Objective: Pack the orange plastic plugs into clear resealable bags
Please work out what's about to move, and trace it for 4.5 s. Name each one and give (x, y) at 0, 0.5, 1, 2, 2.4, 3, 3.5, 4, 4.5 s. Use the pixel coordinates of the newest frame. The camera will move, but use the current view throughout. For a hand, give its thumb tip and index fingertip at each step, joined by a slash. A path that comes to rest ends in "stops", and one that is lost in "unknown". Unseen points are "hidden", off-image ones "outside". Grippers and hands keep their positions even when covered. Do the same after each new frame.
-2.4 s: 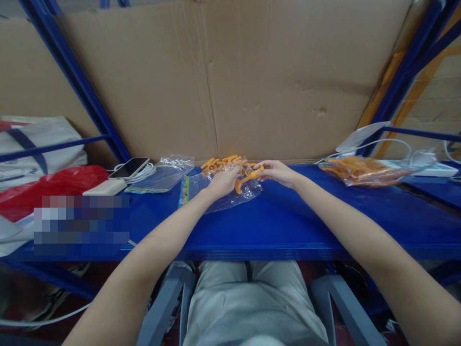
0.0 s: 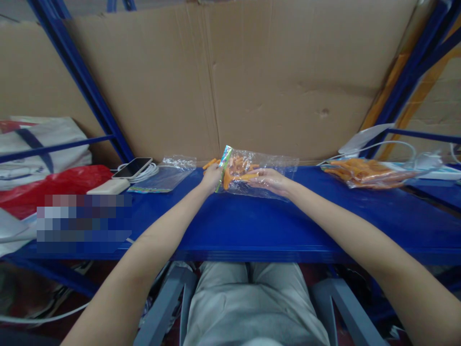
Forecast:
clear resealable bag with colorful header: (247, 170) (250, 178) (246, 180) (244, 182) (230, 178) (228, 177) (226, 177) (243, 186) (241, 187)
orange plastic plug: (241, 179) (239, 186) (237, 190) (233, 192) (219, 187) (215, 186) (212, 186) (228, 193) (227, 192)
orange plastic plug: hidden hidden hidden hidden hidden (250, 167) (261, 170) (274, 172) (295, 155)
right hand: (248, 181)/(247, 175) (247, 193)/(240, 183) (242, 196)/(235, 192) (246, 192)/(244, 189) (255, 173)/(253, 173) (258, 180)/(253, 175) (266, 175)/(265, 168) (277, 175)/(282, 174) (298, 154)/(302, 153)

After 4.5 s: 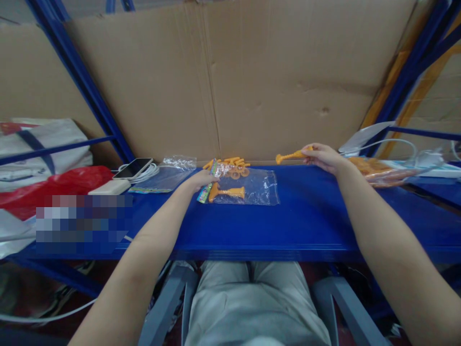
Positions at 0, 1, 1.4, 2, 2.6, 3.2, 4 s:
clear resealable bag with colorful header: (241, 186) (247, 188) (249, 189) (249, 190) (249, 190) (247, 192) (249, 196)
orange plastic plug: (227, 192) (239, 193) (238, 197) (239, 198) (240, 196) (236, 199) (237, 203)
orange plastic plug: (295, 155) (258, 176) (258, 186) (247, 182) (242, 178) (238, 185) (240, 188)
left hand: (220, 181)/(222, 180) (227, 182)/(227, 179) (230, 183)/(229, 181) (229, 184)/(230, 182) (233, 178)/(234, 179) (229, 190)/(228, 189) (229, 188)/(222, 189)
right hand: (298, 153)/(302, 152) (265, 176)/(261, 173) (268, 187)/(261, 186) (253, 188)/(247, 182) (253, 179)/(250, 177) (263, 170)/(264, 170) (261, 193)/(258, 194)

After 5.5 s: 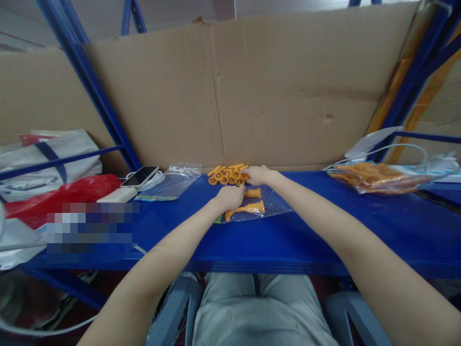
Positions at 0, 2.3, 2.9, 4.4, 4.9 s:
orange plastic plug: (245, 175) (303, 183) (297, 186) (285, 190) (276, 188)
left hand: (243, 192)/(241, 190) (237, 190)/(232, 196) (237, 190)/(232, 198) (233, 186)/(234, 192) (229, 187)/(229, 191)
right hand: (247, 180)/(240, 175) (313, 183)/(304, 177) (308, 190)/(304, 189) (298, 189)/(298, 188) (288, 191)/(289, 191)

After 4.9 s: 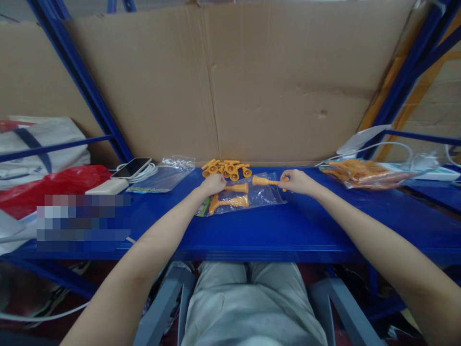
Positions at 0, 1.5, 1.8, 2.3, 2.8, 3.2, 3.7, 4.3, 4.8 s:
clear resealable bag with colorful header: (243, 195) (247, 195) (247, 195) (247, 195) (247, 197) (249, 194) (247, 189) stops
orange plastic plug: (269, 183) (249, 183) (249, 183) (249, 184) (249, 185) (250, 185) (243, 182) stops
orange plastic plug: hidden hidden hidden hidden hidden hidden (242, 168) (283, 172) (291, 176)
left hand: (223, 181)/(223, 185) (229, 176)/(231, 175) (232, 177)/(234, 178) (233, 178)/(234, 179) (238, 181)/(241, 181) (244, 186)/(241, 189) (240, 183)/(237, 186) stops
right hand: (280, 185)/(281, 185) (261, 185)/(264, 183) (263, 187)/(263, 181) (263, 187)/(263, 182) (260, 192)/(256, 182) (272, 168)/(267, 168) (245, 168)/(241, 168) (273, 172)/(272, 177) (298, 178)/(287, 171)

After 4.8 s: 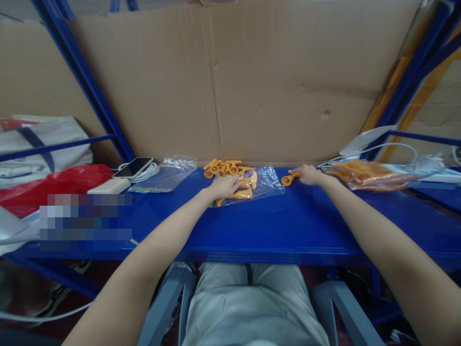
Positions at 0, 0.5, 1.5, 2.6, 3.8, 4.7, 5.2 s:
orange plastic plug: (293, 177) (294, 176) (267, 180) (259, 186) (252, 189) (250, 189) (250, 186)
left hand: (240, 182)/(237, 185) (239, 183)/(236, 188) (226, 179)/(224, 185) (230, 175)/(224, 186) (238, 175)/(231, 186) (243, 182)/(234, 189) (242, 182)/(233, 190)
right hand: (301, 179)/(289, 172) (300, 177)/(298, 176) (272, 183)/(269, 180) (264, 191)/(256, 187) (262, 190)/(267, 185) (262, 187)/(266, 186) (258, 161)/(257, 164)

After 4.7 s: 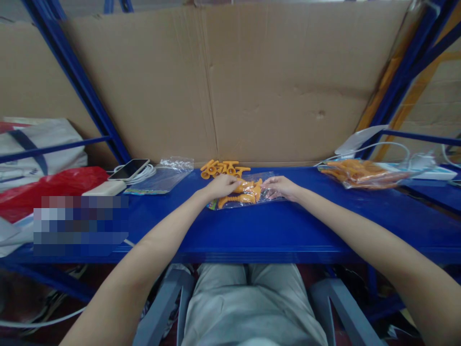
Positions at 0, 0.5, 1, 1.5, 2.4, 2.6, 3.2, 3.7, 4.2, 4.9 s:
orange plastic plug: (241, 170) (241, 170) (240, 171) (272, 171) (299, 177) (297, 177) (289, 172) (275, 181) (266, 183) (262, 180)
left hand: (240, 183)/(231, 190) (238, 183)/(230, 190) (238, 183)/(230, 190) (237, 183)/(230, 190) (236, 183)/(231, 190) (236, 182)/(232, 190) (237, 182)/(232, 190) (234, 181)/(230, 189) (230, 176)/(225, 187) (239, 181)/(238, 176)
right hand: (259, 187)/(263, 186) (255, 161)/(254, 165) (245, 175)/(235, 173) (277, 174)/(268, 173) (307, 178)/(309, 178) (308, 182)/(307, 179) (298, 177)/(296, 177) (286, 183)/(285, 182) (272, 187)/(273, 185) (271, 183)/(269, 176)

